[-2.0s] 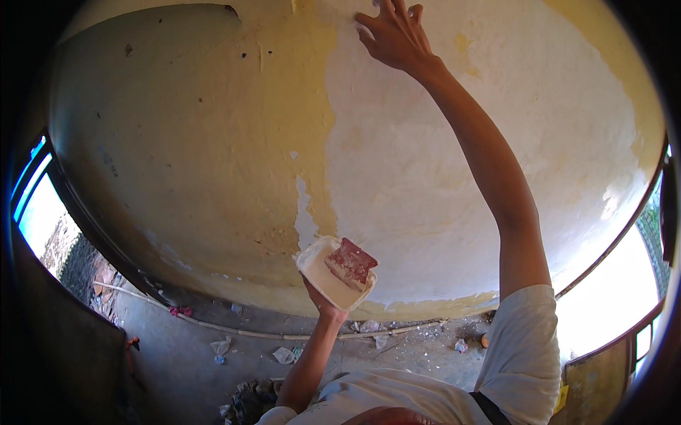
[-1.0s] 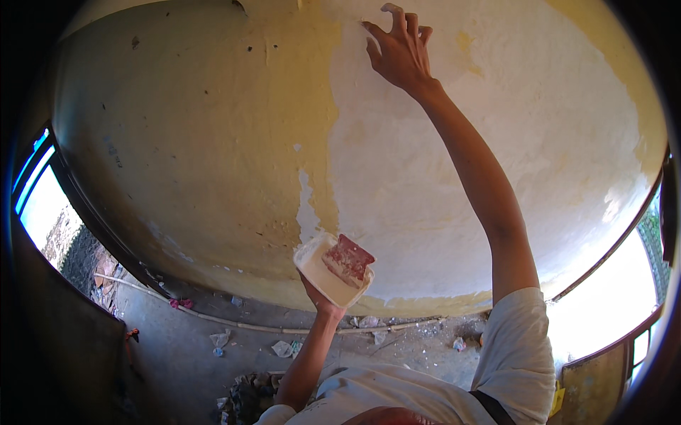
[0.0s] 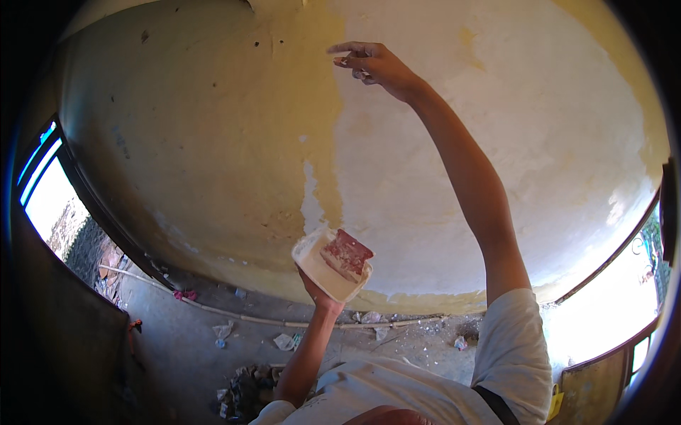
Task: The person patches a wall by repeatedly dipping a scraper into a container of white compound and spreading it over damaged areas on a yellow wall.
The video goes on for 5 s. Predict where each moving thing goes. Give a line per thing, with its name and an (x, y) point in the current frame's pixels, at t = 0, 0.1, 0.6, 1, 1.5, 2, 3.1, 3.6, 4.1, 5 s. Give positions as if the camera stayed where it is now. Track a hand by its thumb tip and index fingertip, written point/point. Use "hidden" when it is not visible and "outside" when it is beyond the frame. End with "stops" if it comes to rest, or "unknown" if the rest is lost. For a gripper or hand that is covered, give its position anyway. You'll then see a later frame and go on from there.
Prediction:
white plastic container of compound: (331, 266) (333, 265) (334, 267) (331, 269) (326, 269) (327, 270) (322, 272) (324, 272) (319, 274) (315, 279)
red plastic scraper: (347, 255) (349, 255) (347, 257) (344, 259) (341, 260) (341, 259) (336, 262) (338, 262) (332, 264) (327, 268)
left hand: (301, 258)/(323, 239) (302, 258)/(324, 240) (301, 262)/(324, 242) (298, 265)/(321, 243) (296, 266)/(315, 246) (296, 265)/(317, 245) (291, 270)/(311, 249) (294, 268)/(316, 248) (288, 273)/(307, 252) (284, 281)/(305, 259)
right hand: (343, 57)/(341, 41) (342, 55)/(348, 36) (346, 59)/(352, 33) (358, 52)/(368, 20) (360, 46)/(378, 18) (355, 45)/(365, 25) (362, 53)/(378, 17) (376, 49)/(388, 14) (322, 101)/(311, 64) (321, 216)/(326, 211)

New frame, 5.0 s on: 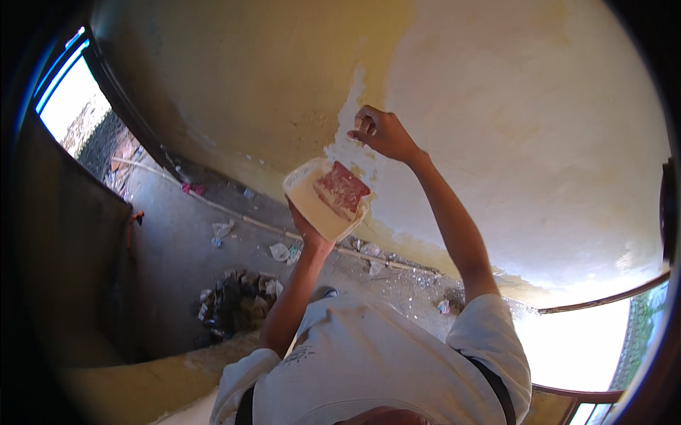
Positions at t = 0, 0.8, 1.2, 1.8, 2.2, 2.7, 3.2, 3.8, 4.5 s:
white plastic container of compound: (326, 200) (384, 278) (407, 295) (428, 291) (416, 272) (400, 251) (388, 246) (382, 259) (397, 232)
red plastic scraper: (342, 190) (406, 282) (437, 298) (456, 293) (442, 276) (437, 244) (422, 252) (406, 268) (437, 226)
left hand: (290, 193)/(320, 174) (363, 256)/(394, 258) (391, 269)/(419, 271) (416, 270)/(443, 264) (395, 250)/(430, 247) (370, 230)/(405, 225) (360, 227)/(389, 222) (371, 244)/(397, 239) (375, 215)/(406, 206)
right hand: (351, 131)/(358, 127) (418, 286)/(416, 283) (445, 303)/(449, 297) (466, 303)/(472, 288) (452, 284)/(456, 272) (450, 250)/(454, 248) (439, 261)/(440, 257) (425, 278)/(426, 269) (450, 228)/(450, 216)

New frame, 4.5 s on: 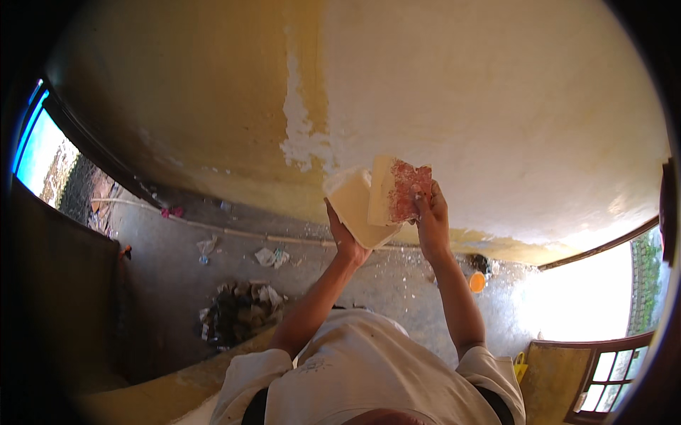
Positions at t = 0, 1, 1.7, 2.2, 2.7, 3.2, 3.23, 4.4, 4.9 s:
white plastic container of compound: (361, 206) (325, 140) (316, 159) (312, 165) (309, 174) (306, 176) (305, 177) (318, 192) (319, 193)
red plastic scraper: (399, 191) outside (376, 33) outside outside outside outside (369, 5) hidden
left hand: (334, 194)/(365, 178) (286, 133)/(316, 116) (281, 157)/(306, 139) (280, 167)/(300, 144) (277, 173)/(297, 152) (274, 176)/(294, 155) (274, 177)/(294, 156) (285, 188)/(309, 169) (287, 189)/(311, 170)

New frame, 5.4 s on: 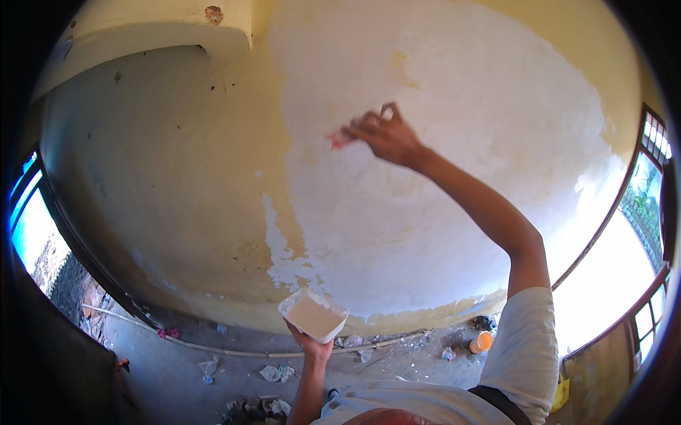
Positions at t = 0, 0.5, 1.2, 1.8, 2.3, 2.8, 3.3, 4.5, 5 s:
white plastic container of compound: (313, 316) (322, 317) (328, 316) (342, 326) (381, 361) (397, 376) (400, 354) (342, 337) (346, 341)
red plastic scraper: (344, 137) (380, 104) outside (384, 211) (405, 344) (423, 362) (430, 340) (414, 115) (411, 82)
left hand: (286, 316)/(303, 299) (296, 318)/(313, 301) (300, 318)/(318, 297) (310, 330)/(327, 309) (353, 357)/(377, 340) (379, 369)/(399, 355) (380, 349)/(400, 333) (313, 337)/(331, 319) (318, 339)/(336, 323)
right hand: (367, 136)/(346, 129) (396, 124)/(380, 106) outside (393, 218)/(390, 211) (414, 339)/(414, 334) (433, 360)/(430, 351) (442, 351)/(440, 341) (431, 125)/(415, 111) (421, 100)/(406, 80)

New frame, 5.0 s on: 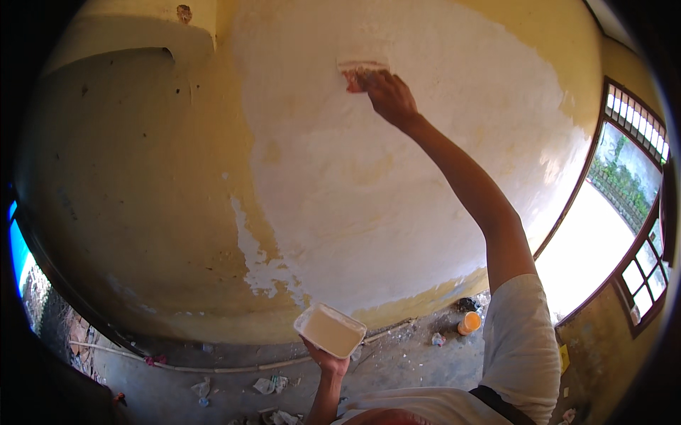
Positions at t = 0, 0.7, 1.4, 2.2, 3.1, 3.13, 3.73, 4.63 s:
white plastic container of compound: (331, 331) (337, 333) (346, 317) (345, 256) (340, 308) (341, 309) (331, 321) (340, 320)
red plastic scraper: (363, 73) (342, 318) (372, 302) (398, 6) (392, 39) (392, 26) (352, 77) (365, 75)
left hand: (302, 333)/(317, 315) (307, 331)/(328, 315) (323, 315)/(341, 300) (312, 263)/(330, 242) (311, 316)/(327, 295) (310, 316)/(326, 295) (304, 330)/(318, 309) (312, 326)/(327, 306)
right hand: (373, 89)/(358, 72) (350, 321)/(351, 315) (391, 308)/(384, 301) (407, 4)/(405, 3) (398, 46)/(388, 41) (396, 34)/(386, 28) (367, 93)/(354, 76) (374, 93)/(367, 77)

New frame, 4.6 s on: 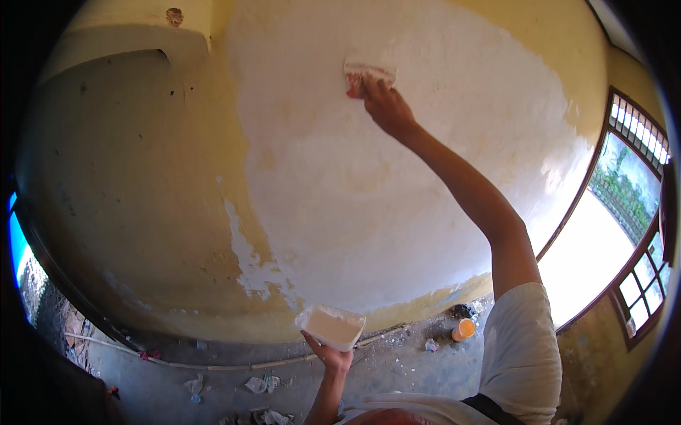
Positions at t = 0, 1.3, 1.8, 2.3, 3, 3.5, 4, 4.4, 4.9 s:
white plastic container of compound: (331, 327) (355, 339) (366, 310) (349, 276) (331, 314) (341, 321) (337, 323) (326, 329) (324, 331)
red plastic scraper: (366, 79) (375, 331) (397, 295) (420, 63) (374, 151) (382, 17) (368, 175) outside (359, 144)
left hand: (302, 333)/(319, 313) (330, 331)/(356, 319) (340, 309)/(362, 294) (316, 279)/(337, 263) (301, 320)/(318, 301) (312, 327)/(328, 308) (308, 331)/(326, 312) (300, 337)/(315, 316) (298, 338)/(314, 318)
right hand: (374, 98)/(368, 81) (384, 329)/(381, 321) (414, 302)/(409, 295) (418, 81)/(415, 82) (385, 160)/(379, 148) (392, 35)/(383, 24) (381, 182)/(372, 172) (378, 9)/outside (370, 162)/(367, 154)

